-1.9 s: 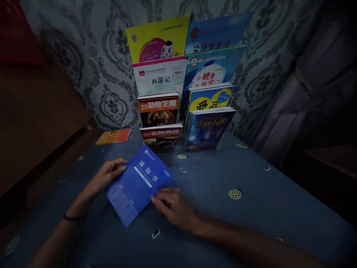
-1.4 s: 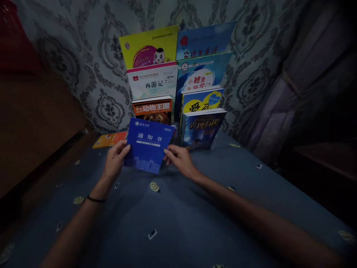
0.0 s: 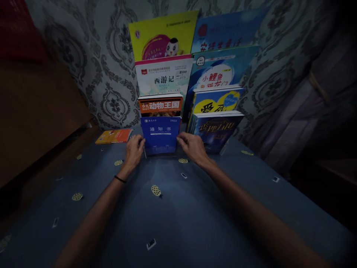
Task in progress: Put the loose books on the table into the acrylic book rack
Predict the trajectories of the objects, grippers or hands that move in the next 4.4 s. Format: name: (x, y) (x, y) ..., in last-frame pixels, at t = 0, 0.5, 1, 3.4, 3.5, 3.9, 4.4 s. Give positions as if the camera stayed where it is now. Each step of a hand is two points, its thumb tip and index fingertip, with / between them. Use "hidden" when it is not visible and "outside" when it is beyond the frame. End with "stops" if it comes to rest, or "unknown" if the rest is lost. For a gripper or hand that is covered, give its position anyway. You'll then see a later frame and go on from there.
blue notice booklet: (161, 136) (161, 137) (162, 138) (163, 144) stops
orange and yellow illustrated book: (114, 136) (114, 136) (114, 136) (114, 136) (116, 142) (126, 183) (135, 195)
left hand: (144, 140)/(143, 144) (145, 143)/(144, 141) (145, 141)/(145, 138) (122, 142)/(127, 140) unknown
right hand: (178, 138)/(175, 141) (178, 139)/(176, 141) (178, 139)/(177, 137) (178, 169)/(172, 169) (177, 170)/(171, 170) (170, 178)/(164, 177) (145, 195)/(137, 186)

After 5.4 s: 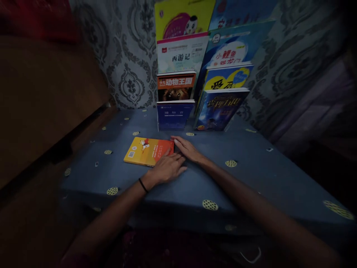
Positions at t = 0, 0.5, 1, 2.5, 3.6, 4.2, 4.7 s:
left hand: (187, 168)/(188, 158) (140, 164)/(139, 146) (138, 159)/(150, 154) (139, 147)/(138, 144) (160, 140)/(165, 138) (164, 167)/(172, 164) (147, 148)/(151, 145)
right hand: (174, 140)/(168, 136) (170, 145)/(167, 141) (169, 146)/(166, 142) (164, 144)/(163, 146) (167, 142)/(164, 145) (167, 142)/(164, 145) (165, 145)/(164, 145)

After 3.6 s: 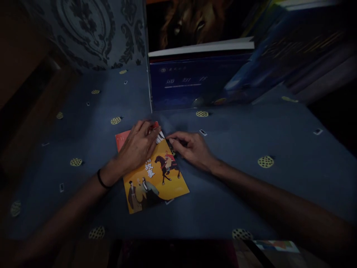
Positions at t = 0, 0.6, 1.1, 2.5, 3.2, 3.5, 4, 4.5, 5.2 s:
orange and yellow illustrated book: (150, 165) (148, 162) (149, 163) (149, 166) (151, 165) (144, 165) (127, 169) (124, 170) (133, 170)
left hand: (156, 136)/(163, 129) (172, 193)/(183, 183) (137, 154)/(143, 144) (156, 161)/(155, 140) (133, 137)/(132, 127) (128, 131)/(129, 125) (126, 133)/(127, 126) (161, 159)/(159, 141) (159, 151)/(152, 147)
right hand: (169, 139)/(163, 142) (169, 141)/(164, 141) (166, 145)/(163, 141) (168, 192)/(156, 149) (162, 176)/(154, 142) (156, 170)/(150, 151) (165, 146)/(155, 141) (168, 145)/(157, 144) (172, 143)/(160, 147)

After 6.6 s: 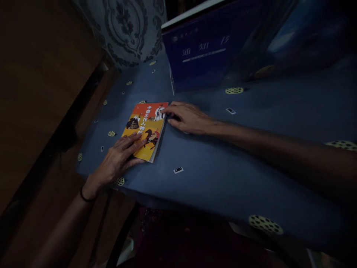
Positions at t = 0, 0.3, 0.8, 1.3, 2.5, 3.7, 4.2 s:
orange and yellow illustrated book: (143, 130) (146, 126) (145, 127) (144, 128) (145, 134) (137, 130) (141, 120)
left hand: (143, 161)/(148, 140) (142, 156)/(147, 140) (139, 152)/(147, 140) (144, 157)/(147, 140) (138, 120)/(138, 114) (149, 114)/(156, 109) (166, 122)/(172, 117)
right hand: (170, 121)/(159, 115) (165, 135)/(155, 135) (160, 146)/(150, 140) (159, 152)/(150, 151) (159, 115)/(162, 109) (165, 102)/(174, 115) (167, 98)/(170, 113)

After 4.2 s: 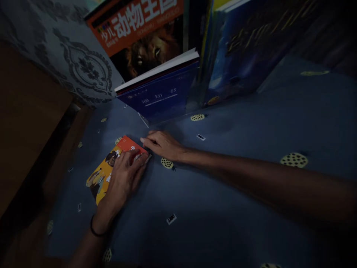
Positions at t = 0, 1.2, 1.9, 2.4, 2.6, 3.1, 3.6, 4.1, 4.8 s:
orange and yellow illustrated book: (117, 168) (120, 171) (128, 162) (124, 165) (126, 165) (125, 166) (127, 166) (125, 167) (121, 159)
left hand: (144, 163)/(149, 155) (111, 158)/(114, 151) (112, 160)/(119, 151) (120, 207)/(134, 199) (121, 206)/(136, 201) (137, 208)/(136, 198) (128, 201)/(130, 195) (135, 203)/(131, 195) (126, 177)/(130, 165)
right hand: (139, 139)/(147, 151) (143, 160)/(146, 154) (145, 169)/(143, 168) (145, 189)/(144, 187) (145, 190)/(141, 188) (145, 188)/(138, 186) (145, 187)/(137, 185) (147, 184)/(137, 180) (160, 141)/(152, 133)

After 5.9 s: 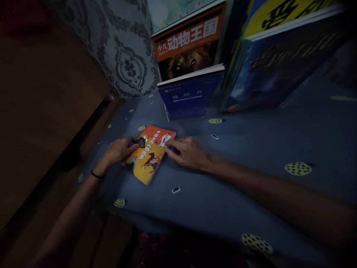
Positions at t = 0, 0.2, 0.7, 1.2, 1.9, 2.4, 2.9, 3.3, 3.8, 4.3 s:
orange and yellow illustrated book: (150, 152) (150, 155) (156, 158) (156, 153) (169, 132) (184, 78) (188, 78) (187, 87) (187, 95) (187, 93)
left hand: (138, 144)/(135, 143) (140, 148)/(137, 147) (145, 148)/(145, 151) (138, 148)/(144, 141) (153, 135)/(156, 128) (161, 86)/(165, 78) (167, 86)/(169, 75) (168, 93)/(172, 84) (160, 92)/(161, 87) (163, 91)/(167, 90)
right hand: (166, 149)/(163, 148) (164, 148)/(164, 141) (167, 155)/(167, 142) (167, 146)/(167, 150) (187, 131)/(181, 126) (204, 81)/(199, 84) (204, 80)/(201, 81) (202, 89)/(200, 86) (203, 89)/(207, 87) (205, 87)/(206, 92)

